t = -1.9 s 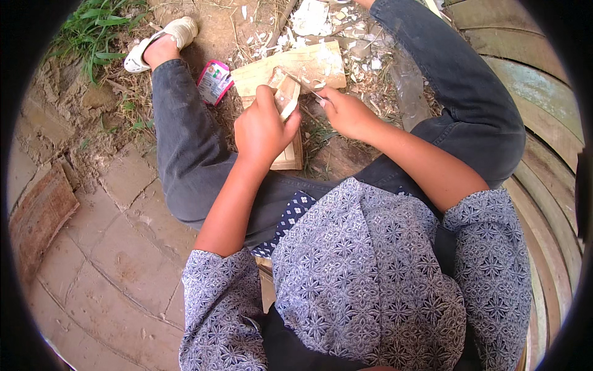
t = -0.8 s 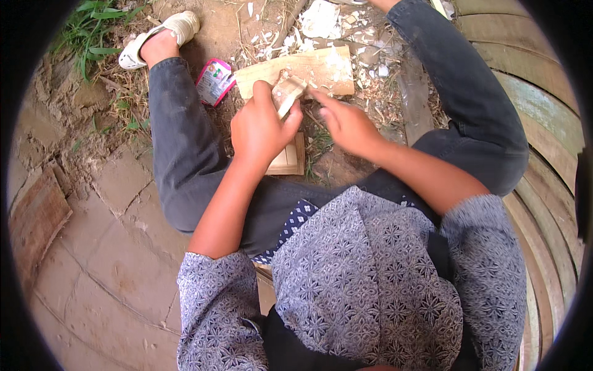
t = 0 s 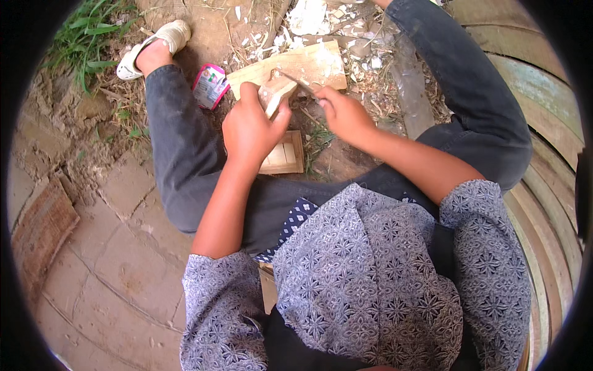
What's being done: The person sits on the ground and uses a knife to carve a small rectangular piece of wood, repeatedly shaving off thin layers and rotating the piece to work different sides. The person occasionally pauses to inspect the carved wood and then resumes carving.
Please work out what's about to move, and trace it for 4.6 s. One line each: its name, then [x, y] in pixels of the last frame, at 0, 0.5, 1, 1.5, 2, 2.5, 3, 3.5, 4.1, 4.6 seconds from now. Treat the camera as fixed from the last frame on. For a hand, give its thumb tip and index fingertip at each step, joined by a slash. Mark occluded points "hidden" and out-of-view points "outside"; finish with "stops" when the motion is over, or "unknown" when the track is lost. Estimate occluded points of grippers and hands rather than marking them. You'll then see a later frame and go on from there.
carving knife with pale handle: [308, 89] [282, 94] [307, 87] [307, 94] [289, 94] [300, 92] [305, 89] [300, 94] [314, 89] [305, 92]

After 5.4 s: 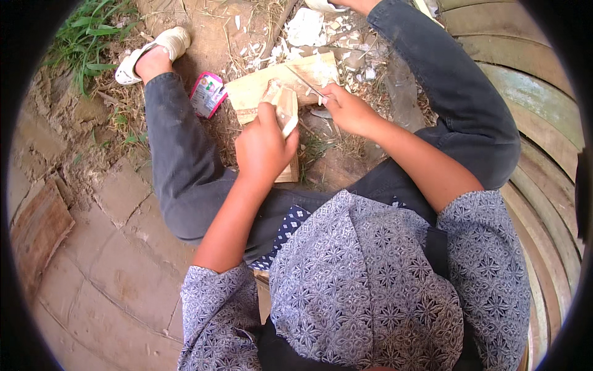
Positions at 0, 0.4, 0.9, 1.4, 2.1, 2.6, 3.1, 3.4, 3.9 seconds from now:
small hollow wooden box: [283, 106] [278, 104] [277, 100] [276, 103] [279, 102] [278, 103] [278, 104] [282, 107] [300, 100]
carving knife with pale handle: [313, 89] [309, 101] [302, 94] [305, 98] [312, 94] [305, 98] [307, 98] [310, 99] [352, 44]
left hand: [293, 125]/[269, 114] [290, 117]/[263, 111] [286, 111]/[259, 107] [285, 113]/[258, 109] [289, 115]/[262, 109] [288, 113]/[262, 108] [291, 117]/[265, 113] [294, 122]/[270, 114] [279, 138]/[265, 105]
right hand: [323, 100]/[322, 94] [326, 115]/[324, 107] [318, 107]/[320, 99] [326, 116]/[327, 104] [333, 113]/[332, 107] [329, 115]/[327, 107] [332, 117]/[330, 108] [333, 120]/[330, 108] [345, 58]/[339, 65]

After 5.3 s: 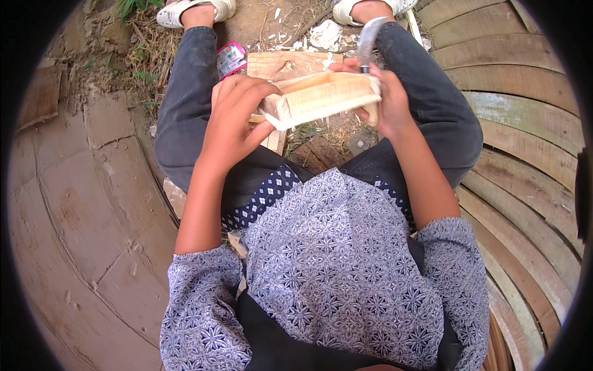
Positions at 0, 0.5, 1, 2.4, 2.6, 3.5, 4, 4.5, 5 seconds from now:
small hollow wooden box: [320, 98] [286, 74] [282, 84] [297, 90] [295, 90] [292, 85] [298, 88] [289, 84] [289, 86]
carving knife with pale handle: [365, 58] [317, 71] [301, 96] [317, 93] [319, 93] [317, 90] [313, 88] [309, 88] [315, 91]
left hand: [278, 117]/[272, 88] [287, 85]/[272, 74] [284, 94]/[264, 80] [304, 114]/[292, 100] [303, 113]/[290, 101] [296, 103]/[284, 95] [301, 106]/[288, 96] [298, 101]/[285, 94] [296, 99]/[284, 93]
right hand: [373, 68]/[346, 63] [325, 82]/[318, 70] [311, 112]/[305, 104] [327, 105]/[327, 102] [330, 104]/[329, 101] [324, 100]/[323, 98] [317, 97]/[317, 93] [319, 99]/[319, 96] [327, 98]/[325, 95]

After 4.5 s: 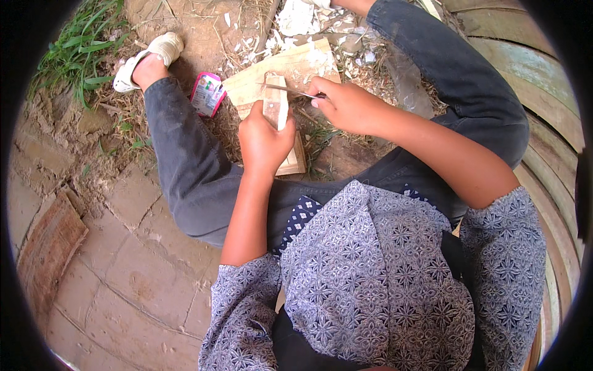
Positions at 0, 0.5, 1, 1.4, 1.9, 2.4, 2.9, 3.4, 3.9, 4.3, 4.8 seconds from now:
small hollow wooden box: [275, 100] [276, 101] [280, 97] [277, 99] [279, 99] [278, 100] [279, 99] [277, 122] [274, 111] [269, 118] [275, 110]
carving knife with pale handle: [299, 93] [307, 94] [300, 83] [295, 60] [301, 49] [284, 65] [303, 44] [306, 40] [360, 31] [329, 71] [323, 69]
left hand: [292, 115]/[276, 111] [289, 113]/[275, 110] [293, 115]/[276, 110] [292, 113]/[276, 110] [292, 115]/[278, 108] [292, 115]/[278, 111] [293, 114]/[276, 113] [257, 130]/[255, 102] [207, 118]/[241, 93] [219, 135]/[250, 108] [264, 131]/[232, 120]
right hand: [315, 103]/[315, 96] [323, 99]/[321, 93] [313, 85]/[314, 80] [288, 82]/[292, 80] [292, 69]/[297, 63] [285, 87]/[290, 85] [299, 63]/[301, 64] [298, 62]/[299, 61] [335, 62]/[338, 45] [306, 91]/[313, 81] [301, 82]/[307, 87]

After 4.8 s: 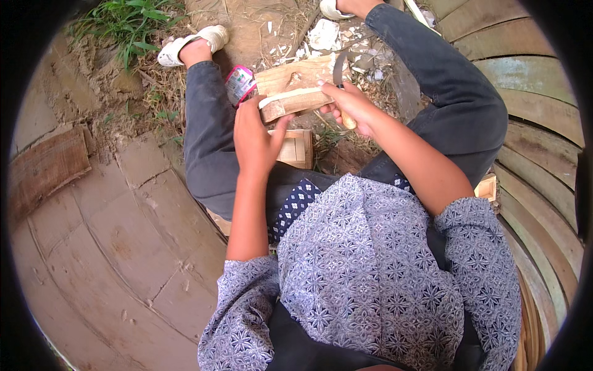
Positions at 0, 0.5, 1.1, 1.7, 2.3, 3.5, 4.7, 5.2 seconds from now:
small hollow wooden box: [295, 102] [293, 83] [306, 92] stops
carving knife with pale handle: [338, 78] [319, 86] [323, 93] [330, 96] [326, 86] [326, 93] [327, 95] [318, 85]
left hand: [282, 115]/[259, 98] [283, 91]/[282, 77] [290, 105]/[295, 88] [297, 100]/[299, 90] [295, 102]/[298, 90] [297, 99]/[298, 87] [315, 103]/[301, 85] [313, 103]/[299, 86]
right hand: [319, 84]/[323, 92] [329, 93]/[326, 89] [332, 101]/[329, 98] [338, 100]/[338, 99] [334, 95]/[332, 93] [334, 102]/[334, 98] [334, 102]/[335, 97] [327, 92]/[327, 88]

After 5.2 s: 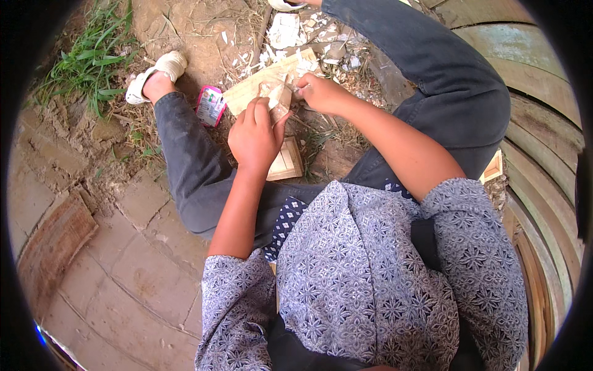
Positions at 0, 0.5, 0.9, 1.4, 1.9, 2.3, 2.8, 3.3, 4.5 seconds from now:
small hollow wooden box: [275, 100] [278, 102] [280, 106] [262, 110] [261, 109] [262, 113] [263, 113] [265, 112] [270, 118]
carving knife with pale handle: [290, 86] [292, 88] [303, 91] [304, 93] [297, 83] [301, 86] [300, 85] [288, 78] [290, 80]
left hand: [285, 113]/[265, 100] [288, 116]/[269, 102] [293, 119]/[273, 103] [281, 124]/[272, 103] [281, 122]/[274, 104] [283, 120]/[276, 105] [284, 121]/[278, 107] [290, 127]/[280, 111] [292, 128]/[288, 118]
right hand: [301, 92]/[301, 86] [302, 95]/[304, 89] [309, 99]/[310, 92] [320, 101]/[320, 96] [306, 86]/[308, 81] [312, 89]/[313, 83] [310, 89]/[311, 84] [300, 84]/[301, 79] [302, 84]/[304, 79]

